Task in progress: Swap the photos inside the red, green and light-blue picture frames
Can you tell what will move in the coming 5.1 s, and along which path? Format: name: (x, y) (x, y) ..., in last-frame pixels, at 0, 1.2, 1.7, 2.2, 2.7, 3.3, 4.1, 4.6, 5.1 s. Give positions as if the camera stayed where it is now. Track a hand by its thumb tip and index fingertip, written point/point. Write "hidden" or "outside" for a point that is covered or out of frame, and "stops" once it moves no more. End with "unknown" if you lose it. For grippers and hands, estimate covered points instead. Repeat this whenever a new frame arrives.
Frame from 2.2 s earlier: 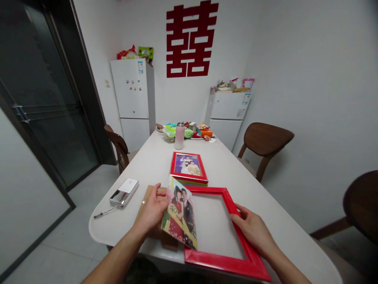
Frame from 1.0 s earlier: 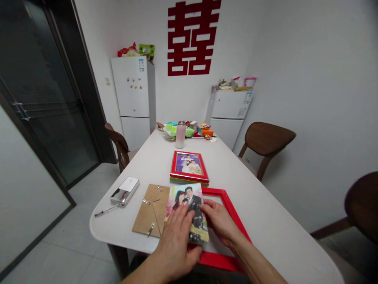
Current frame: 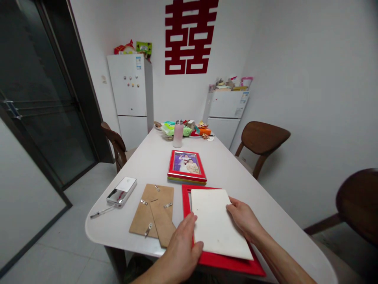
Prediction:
red picture frame: (215, 224) (215, 224) (215, 224) (215, 224) (215, 219) (212, 218) stops
brown backing board with stand: (154, 211) (151, 213) (174, 212) (218, 218) (219, 217) (215, 215) (211, 211) (210, 212) (209, 215)
left hand: (199, 245)/(195, 215) (145, 235)/(144, 212) (177, 243)/(178, 212) (212, 255)/(208, 221) (222, 280)/(208, 229) (208, 268)/(203, 230) (207, 268)/(201, 240) (205, 269)/(201, 245) (206, 270)/(201, 242)
right hand: (226, 207)/(216, 197) (158, 234)/(161, 216) (200, 229)/(191, 209) (233, 238)/(222, 219) (230, 219)/(223, 214) (227, 224)/(219, 216) (216, 245)/(205, 237) (192, 209)/(189, 212) (200, 191)/(201, 194)

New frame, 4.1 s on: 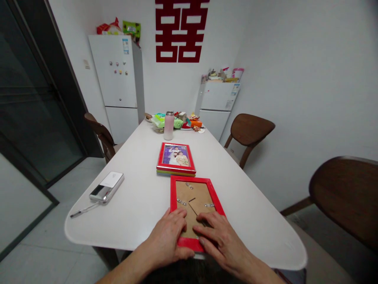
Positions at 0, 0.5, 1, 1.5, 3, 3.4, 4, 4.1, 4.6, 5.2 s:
red picture frame: (196, 209) (196, 210) (197, 211) (198, 210) (231, 180) stops
red picture frame: (176, 157) (176, 157) (176, 157) (176, 157) (176, 157) (176, 157) (186, 156) (187, 157) (194, 207) (186, 214)
purple wedding photo with paper insert: (176, 156) (176, 156) (176, 156) (176, 156) (176, 156) (176, 156) (185, 155) (186, 156) hidden hidden
brown backing board with stand: hidden hidden hidden hidden hidden hidden hidden hidden (196, 207) (186, 213)
left hand: (193, 259)/(188, 232) (191, 260)/(188, 237) (192, 261)/(188, 234) (195, 252)/(190, 238) (215, 174)/(224, 179) (198, 172)/(197, 168) (177, 176)/(175, 167) (179, 176)/(177, 167) (182, 191)/(181, 178) (165, 207)/(162, 188)
right hand: (202, 236)/(192, 229) (180, 202)/(177, 205) (189, 183)/(189, 186) (196, 184)/(197, 181) (217, 199)/(213, 181) (210, 192)/(208, 178) unknown

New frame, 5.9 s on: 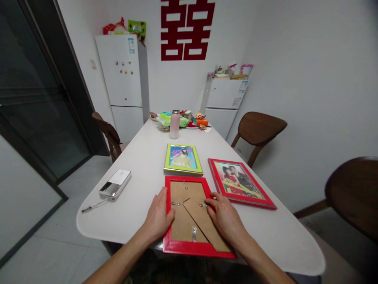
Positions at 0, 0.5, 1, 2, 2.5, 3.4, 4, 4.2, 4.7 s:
red picture frame: (194, 213) (193, 214) (193, 214) (191, 213) (193, 214) (197, 224) (196, 217) stops
brown backing board with stand: (193, 212) (193, 212) (191, 212) (189, 212) (192, 213) (192, 208) (148, 204) (147, 204) (151, 207)
left hand: (172, 210)/(167, 187) (171, 209)/(166, 188) (171, 209)/(167, 187) (171, 209)/(167, 189) (172, 210)/(171, 191) (180, 216)/(176, 192) (137, 198)/(135, 185) (133, 198)/(133, 185) (141, 202)/(142, 185)
right hand: (209, 205)/(204, 201) (206, 204)/(202, 200) (195, 236)/(189, 237) (176, 198)/(175, 199) (187, 186)/(184, 184) (197, 213)/(192, 198) (212, 207)/(212, 196) (212, 208)/(213, 194) (215, 205)/(216, 189)

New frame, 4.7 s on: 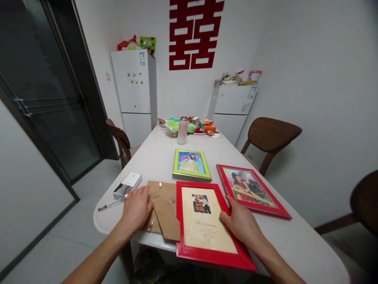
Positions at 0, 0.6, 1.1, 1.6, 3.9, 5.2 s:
purple wedding photo with paper insert: (206, 219) (210, 214) (177, 202) (177, 211) (196, 219) (206, 213)
brown backing board with stand: (162, 207) (153, 203) stops
left hand: (153, 203)/(154, 187) (234, 211)/(215, 183) (172, 189)/(169, 169) (159, 201)/(158, 185) (198, 191)/(206, 198) (201, 235)/(197, 209)
right hand: (225, 210)/(226, 195) (227, 202)/(228, 183) (225, 203)/(226, 194) (222, 205)/(222, 200) (205, 208)/(196, 199) (214, 204)/(216, 204)

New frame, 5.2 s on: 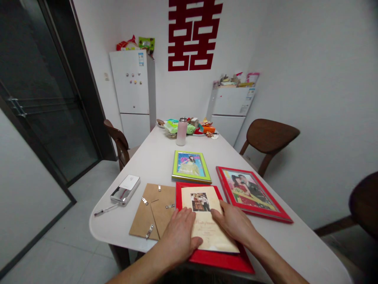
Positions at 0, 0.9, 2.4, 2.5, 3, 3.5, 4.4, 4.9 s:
brown backing board with stand: (153, 211) (154, 211) (203, 216) stops
left hand: (201, 242)/(198, 214) (151, 241)/(148, 209) (200, 244)/(194, 219) (205, 261)/(196, 222) (203, 265)/(196, 225) (202, 265)/(196, 225) (201, 267)/(201, 222) (202, 266)/(195, 227)
right hand: (215, 208)/(216, 208) (157, 234)/(160, 210) (218, 217)/(213, 211) (219, 212)/(214, 209) (218, 209)/(216, 214) (212, 232)/(204, 231) (187, 208)/(186, 213) (197, 190)/(197, 192)

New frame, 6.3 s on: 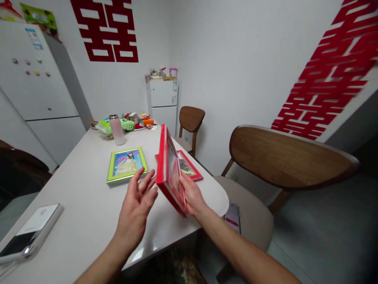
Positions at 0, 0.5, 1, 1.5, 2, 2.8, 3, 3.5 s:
red picture frame: (171, 169) (178, 165) (174, 166) stops
green picture frame: (127, 164) (127, 164) (127, 164) (130, 176) (119, 203) (136, 220) (137, 226) (137, 223)
left hand: (154, 187)/(145, 170) (169, 176)/(169, 171) (142, 180)/(140, 169) (131, 198)/(131, 188) (102, 198)/(107, 182) (105, 232)/(100, 210) (105, 235)/(101, 213) (106, 238)/(103, 215)
right hand: (177, 173)/(173, 170) (188, 157)/(188, 156) (173, 158)/(172, 153) (145, 176)/(148, 167) (115, 242)/(108, 204) (116, 279)/(99, 268) (114, 283)/(98, 273) (149, 209)/(145, 206)

